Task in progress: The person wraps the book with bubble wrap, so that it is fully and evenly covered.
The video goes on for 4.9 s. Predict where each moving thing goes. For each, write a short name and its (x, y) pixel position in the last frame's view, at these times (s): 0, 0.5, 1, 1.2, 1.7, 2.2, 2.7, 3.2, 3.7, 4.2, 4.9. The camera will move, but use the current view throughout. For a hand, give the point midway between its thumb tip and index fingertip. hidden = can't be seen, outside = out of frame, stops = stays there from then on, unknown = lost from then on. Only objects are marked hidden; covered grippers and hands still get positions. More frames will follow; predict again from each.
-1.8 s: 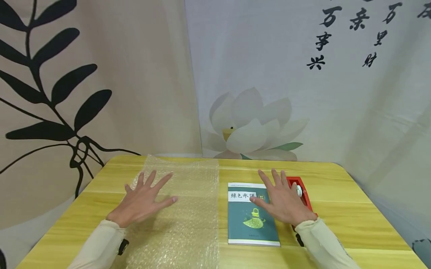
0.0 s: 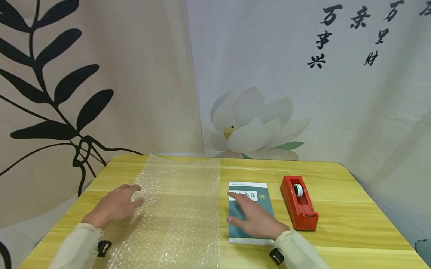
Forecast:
clear bubble wrap sheet: (176, 212) (175, 211) (175, 210) (175, 210) (175, 210) (173, 210) (170, 210) (164, 213) (164, 214) (164, 215) (161, 216)
left hand: (140, 194) (138, 189) (139, 184) (138, 184) (138, 185) (135, 186) (126, 194) (118, 201) (115, 207) (113, 211) (109, 210)
right hand: (223, 204) (216, 213) (210, 223) (209, 228) (206, 234) (205, 238) (207, 238) (208, 234) (211, 229) (212, 228) (208, 227)

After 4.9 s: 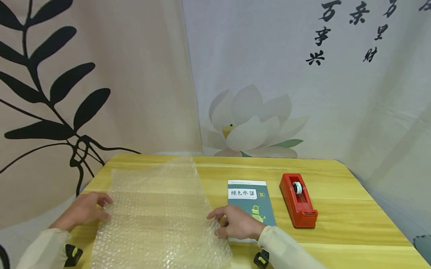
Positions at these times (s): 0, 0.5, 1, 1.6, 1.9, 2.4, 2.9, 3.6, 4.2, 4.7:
left hand: (108, 210) (110, 197) (141, 193) (167, 193) (183, 192) (197, 192) (210, 192) (221, 191) (225, 192) (228, 194)
right hand: (207, 226) (211, 217) (223, 214) (238, 209) (243, 208) (251, 206) (253, 207) (256, 210) (260, 209) (259, 212)

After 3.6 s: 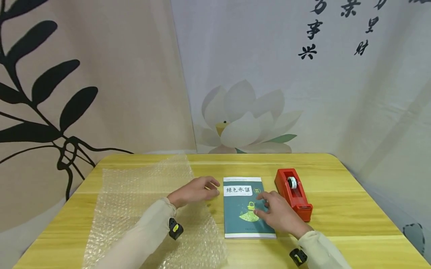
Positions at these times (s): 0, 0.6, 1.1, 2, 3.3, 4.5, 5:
teal paperback book: (247, 206) (247, 206) (247, 206) (247, 206) (248, 202) (241, 194) (233, 196)
left hand: (216, 189) (220, 190) (223, 192) (226, 188) (233, 189) (219, 183) (212, 185)
right hand: (251, 207) (255, 206) (254, 208) (253, 210) (254, 207) (251, 193) (245, 195)

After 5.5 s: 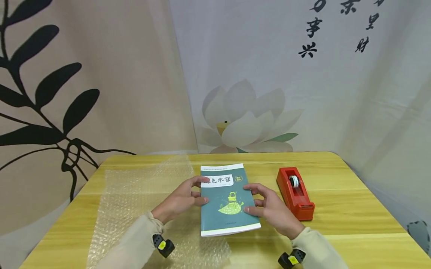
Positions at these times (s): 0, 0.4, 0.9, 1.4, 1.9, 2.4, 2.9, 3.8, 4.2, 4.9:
teal paperback book: (227, 200) (219, 199) (206, 199) (192, 201) (180, 201) (172, 200) (166, 200) (159, 203) stops
left hand: (205, 189) (198, 190) (186, 190) (174, 192) (163, 194) (156, 192) (149, 194) (141, 195) stops
right hand: (238, 197) (230, 196) (219, 199) (206, 201) (194, 201) (186, 200) (181, 201) (172, 207) (172, 209) (171, 210)

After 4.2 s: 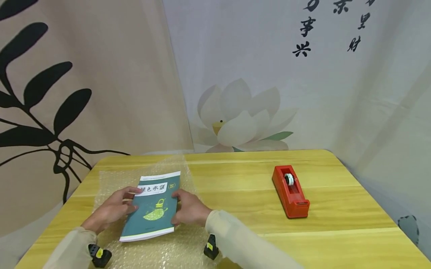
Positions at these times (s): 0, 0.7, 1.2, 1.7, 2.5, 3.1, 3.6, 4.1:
right hand: (168, 210) (167, 211) (168, 211) (168, 213) (168, 213) (163, 217) (162, 216) (163, 212)

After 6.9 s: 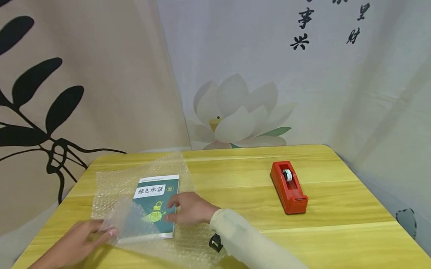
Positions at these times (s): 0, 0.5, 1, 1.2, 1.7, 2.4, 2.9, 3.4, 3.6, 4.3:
left hand: (113, 232) (118, 226) (117, 227) (117, 226) (118, 224) (118, 224) (114, 210) (133, 190) (140, 185) (149, 172)
right hand: (163, 214) (160, 207) (143, 247) (146, 252) (147, 250) (147, 241) (147, 238) (149, 237) stops

